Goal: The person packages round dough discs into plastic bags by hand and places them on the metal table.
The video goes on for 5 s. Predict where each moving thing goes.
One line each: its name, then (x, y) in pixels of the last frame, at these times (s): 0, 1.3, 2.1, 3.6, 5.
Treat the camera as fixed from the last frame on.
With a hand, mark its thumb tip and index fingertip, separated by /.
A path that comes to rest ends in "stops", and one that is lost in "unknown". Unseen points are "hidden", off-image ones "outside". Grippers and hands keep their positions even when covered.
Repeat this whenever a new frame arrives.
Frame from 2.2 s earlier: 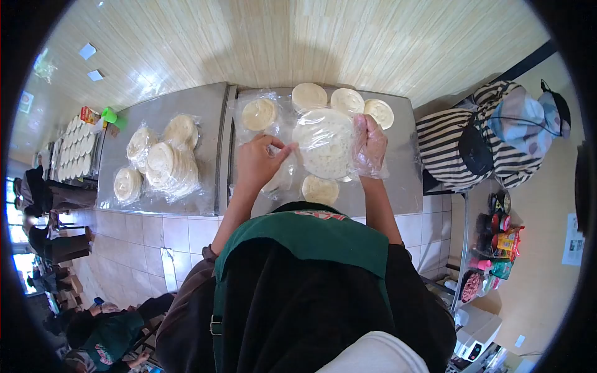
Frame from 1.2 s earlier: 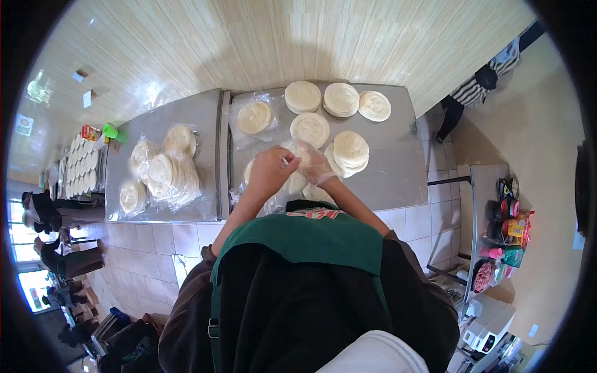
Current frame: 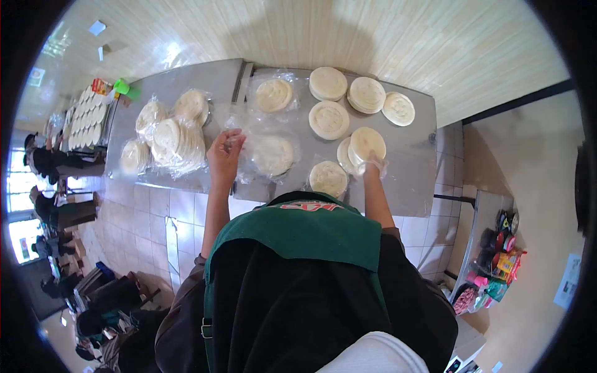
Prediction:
round dough disc: (273, 155) (293, 133) (341, 171) (323, 144) (354, 151)
bunch of clear plastic bags: (254, 140) (289, 154) (321, 118) (270, 165) (251, 141)
left hand: (238, 136)/(238, 133) (274, 132)/(281, 136) (319, 125)/(320, 114) (276, 144)/(272, 150) (222, 126)/(238, 133)
right hand: (370, 150)/(375, 153) (335, 146)/(342, 139) (356, 148)/(353, 142) (345, 150)/(342, 141) (359, 162)/(360, 156)

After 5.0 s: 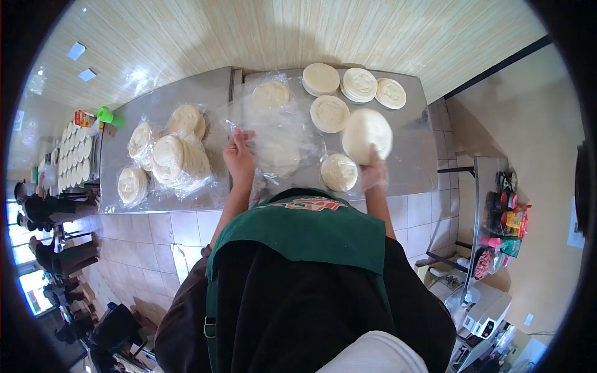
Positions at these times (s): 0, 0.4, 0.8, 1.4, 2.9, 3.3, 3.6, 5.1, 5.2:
round dough disc: (368, 137) (399, 161) stops
round dough disc: (279, 157) (279, 157) (279, 157) (264, 120) (312, 129) (312, 129) (311, 132) (303, 142) (310, 139)
bunch of clear plastic bags: (269, 142) (248, 156) (233, 173) (259, 160) (289, 157) (291, 155) (288, 155) (282, 169) (277, 168)
left hand: (237, 130)/(252, 136) (227, 143)/(229, 143) (202, 169)/(205, 164) (221, 134)/(248, 137) (282, 123)/(278, 124) (285, 122)/(280, 122) (283, 120)/(279, 123) (293, 149)/(288, 147) (279, 145)/(274, 141)
right hand: (373, 148)/(371, 143) (370, 151)/(385, 164) (295, 150)/(298, 146) (295, 150)/(295, 148) (339, 104)/(334, 107) (340, 108)/(335, 110) (337, 115)/(333, 115) (300, 153)/(309, 123) (314, 147)/(330, 119)

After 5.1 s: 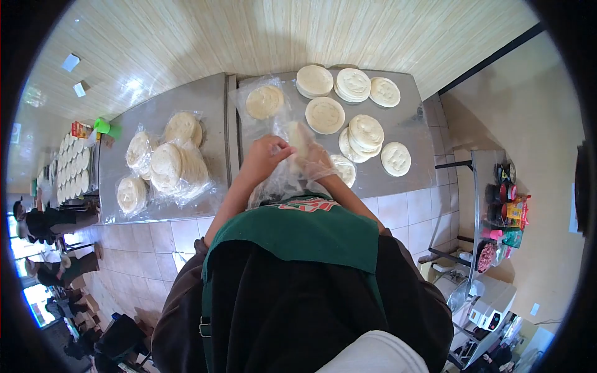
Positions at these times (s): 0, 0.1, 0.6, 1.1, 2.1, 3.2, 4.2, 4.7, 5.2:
round dough disc: (299, 145) (306, 141) (310, 140) (316, 151) (295, 156) (366, 133) hidden hidden hidden
bunch of clear plastic bags: (280, 173) (274, 171) (279, 170) (285, 167) (282, 138) (287, 164) (286, 161) (287, 165) (295, 153)
left hand: (290, 152)/(284, 150) (276, 148)/(270, 145) (279, 128)/(283, 139) (284, 145)/(285, 141) (261, 124)/(277, 136) (252, 162)/(263, 166) (254, 160)/(264, 163) (254, 162)/(263, 166) (263, 146)/(271, 150)
right hand: (297, 156)/(304, 125) (311, 149)/(325, 121) (321, 159)/(326, 126) (328, 154)/(330, 144) (305, 155)/(309, 149) (367, 126)/(377, 121) (367, 131)/(368, 132) (395, 134)/(410, 134) (395, 161)/(404, 161)

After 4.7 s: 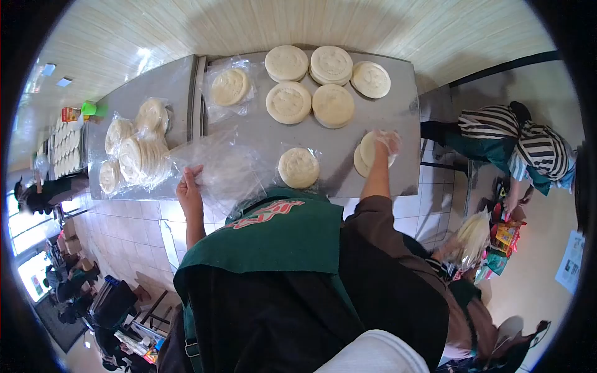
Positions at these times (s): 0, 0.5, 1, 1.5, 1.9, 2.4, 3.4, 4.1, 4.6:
round dough disc: (370, 155) (368, 158) (379, 80) (374, 75) (378, 81) stops
bunch of clear plastic bags: (224, 170) (232, 157) (218, 161) (221, 161) (256, 147) (226, 168) (208, 175) (219, 172) (242, 175)
dough disc in plastic bag: (298, 168) (298, 168) (298, 168) (298, 168) (298, 168) (296, 171) (465, 142) (530, 135) (520, 127)
left hand: (187, 169)/(201, 169) (196, 153)/(209, 154) (188, 164)/(199, 165) (190, 160)/(201, 164) (245, 160)/(245, 155) (193, 155)/(198, 158) (183, 164)/(188, 166) (192, 171)/(196, 172) (214, 174)/(217, 175)
right hand: (373, 131)/(393, 133) (369, 160)/(382, 161) (387, 81)/(385, 84) (368, 78)/(373, 84) (249, 169)/(246, 83) (294, 157)/(322, 154) (490, 150)/(490, 149) (525, 145)/(524, 139) (518, 134)/(517, 131)

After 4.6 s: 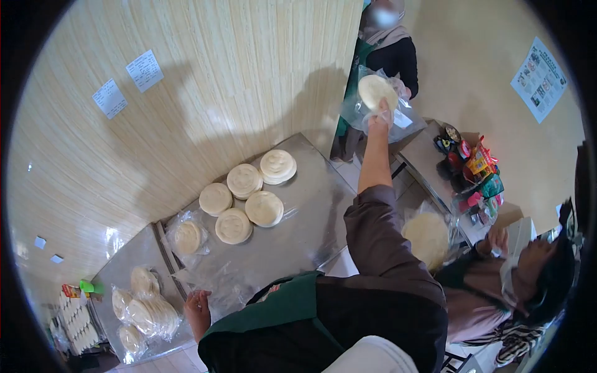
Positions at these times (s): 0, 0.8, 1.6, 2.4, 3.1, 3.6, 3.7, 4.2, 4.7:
bunch of clear plastic bags: (222, 284) (233, 283) (221, 329) (202, 307) (182, 236) (200, 250) (195, 238) (182, 249) (182, 249)
dough disc in plastic bag: (187, 237) (187, 237) (187, 237) (187, 237) (187, 237) (176, 227) (190, 239) stops
left hand: (202, 291)/(206, 293) (217, 286)/(219, 288) (215, 329)/(207, 328) (187, 307)/(193, 306) (179, 255)/(182, 251) (187, 251)/(189, 248) (188, 252)/(187, 252) (142, 330)/(146, 330) (146, 325)/(144, 326)
right hand: (384, 98)/(385, 96) (317, 64)/(334, 27) (230, 325)/(199, 307) (202, 298)/(205, 294) (194, 238)/(201, 231) (180, 225)/(188, 217) (194, 235)/(203, 228) (153, 302)/(162, 297) (156, 324)/(156, 307)

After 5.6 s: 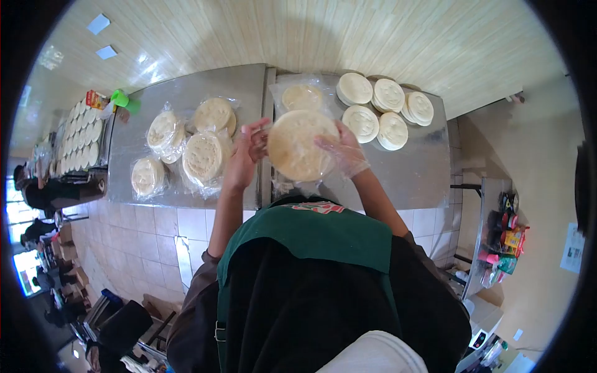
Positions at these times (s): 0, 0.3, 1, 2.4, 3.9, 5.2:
round dough disc: (303, 145) (325, 149) (335, 137) (348, 147) (320, 154) (339, 166)
clear plastic bag: (303, 149) (327, 151) (338, 139) (351, 149) (325, 158) (207, 159)
left hand: (257, 129)/(268, 122) (303, 138)/(299, 126) (305, 131)/(302, 124) (318, 117)/(314, 118) (322, 147)/(322, 145) (193, 165)/(178, 172)
right hand: (315, 139)/(316, 127) (357, 131)/(358, 126) (392, 115)/(373, 113) (380, 129)/(371, 131) (317, 155)/(325, 128) (347, 167)/(360, 161)

